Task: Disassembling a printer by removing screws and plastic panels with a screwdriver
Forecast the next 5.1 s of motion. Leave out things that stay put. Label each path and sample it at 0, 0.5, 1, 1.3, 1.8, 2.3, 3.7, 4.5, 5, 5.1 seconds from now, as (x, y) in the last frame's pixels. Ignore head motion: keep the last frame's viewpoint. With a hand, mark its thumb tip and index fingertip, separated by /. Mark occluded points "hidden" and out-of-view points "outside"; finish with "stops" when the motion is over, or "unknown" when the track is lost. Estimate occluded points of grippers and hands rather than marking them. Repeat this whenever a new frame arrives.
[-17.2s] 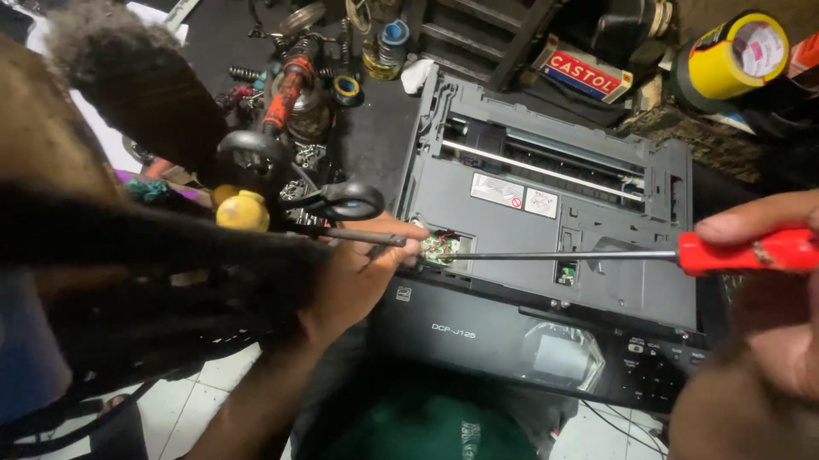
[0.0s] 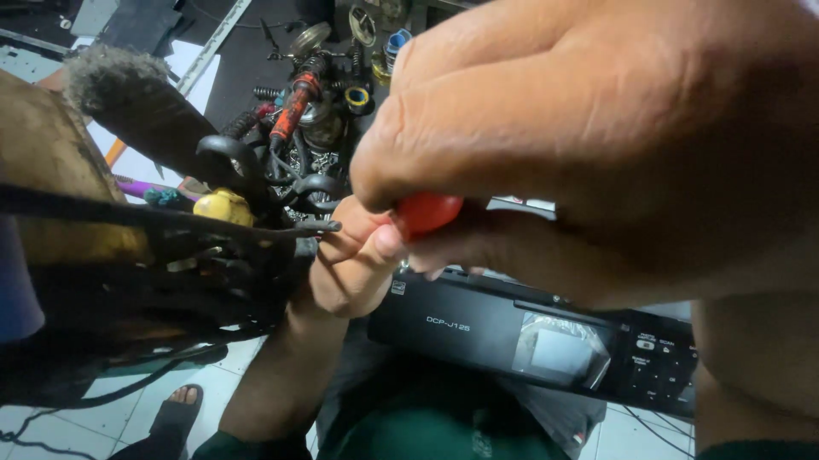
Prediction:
red-handled screwdriver: hidden hidden outside (725, 332) (694, 316) (688, 322) (706, 297) (722, 322) stops
grey and black printer: (525, 300) (525, 300) (525, 300) (525, 300) (525, 300) (525, 300) (525, 300) (527, 251) (518, 244) (511, 238)
left hand: (395, 233)/(445, 217) (428, 236)/(459, 175) (502, 393)/(546, 287) (534, 368)/(524, 278) (546, 377)/(529, 273) (519, 298)/(531, 278) (460, 365)/(513, 287) unknown

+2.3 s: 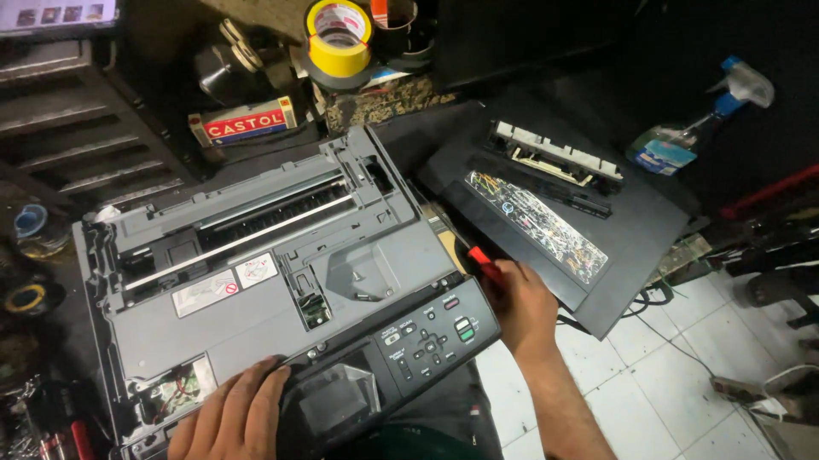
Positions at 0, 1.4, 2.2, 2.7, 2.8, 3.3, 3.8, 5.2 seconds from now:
red-handled screwdriver: (476, 254) (462, 236) (482, 246) stops
grey and black printer: (282, 296) (282, 296) (314, 299) (293, 309) (280, 311) (279, 326) (281, 316) (291, 355)
left hand: (283, 399)/(288, 366) outside/(277, 389) unknown
right hand: (489, 285)/(495, 265) (477, 253)/(475, 228) (405, 144)/(397, 141) (413, 161)/(408, 163) (416, 172)/(410, 176) (429, 216)/(437, 195) (434, 254)/(454, 232) (464, 430)/(480, 376)

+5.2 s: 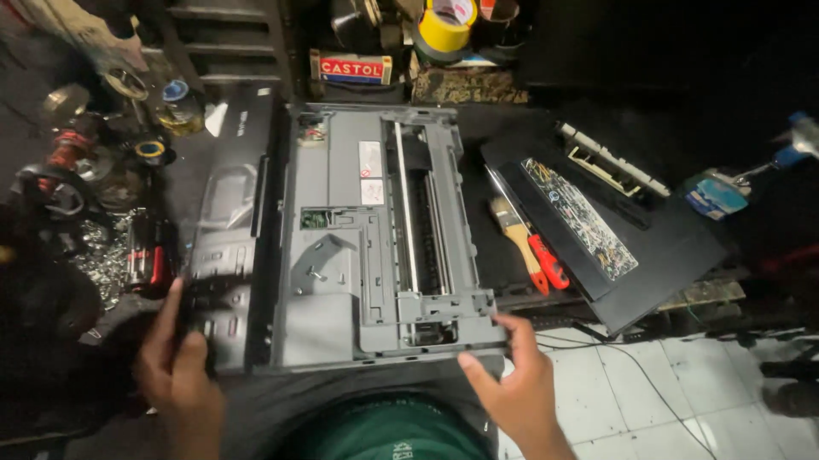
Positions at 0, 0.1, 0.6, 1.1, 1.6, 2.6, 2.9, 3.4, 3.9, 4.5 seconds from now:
grey and black printer: (343, 233) (335, 228) (339, 210) (329, 209) (326, 232) (349, 195) (348, 183) stops
black and white plastic panel: (610, 164) (610, 164) (610, 164) (610, 164) (610, 164) (610, 164) (610, 164) (610, 164) (618, 155) (355, 391)
left hand: (195, 337)/(181, 285) (171, 308)/(173, 267) (170, 282)/(119, 254) (362, 351)/(263, 315) (289, 342)/(203, 307) (235, 325)/(202, 255) (234, 282)/(207, 229) (231, 275)/(215, 235) (227, 277)/(220, 238) (313, 421)/(319, 386)
right hand: (463, 358)/(491, 320) (458, 371)/(481, 336) (492, 302)/(485, 263) (463, 127)/(471, 134) (498, 203)/(502, 189) (485, 257)/(515, 223) (477, 254)/(509, 222) (610, 181)/(642, 151) (629, 194)/(646, 164) (407, 370)/(402, 352)

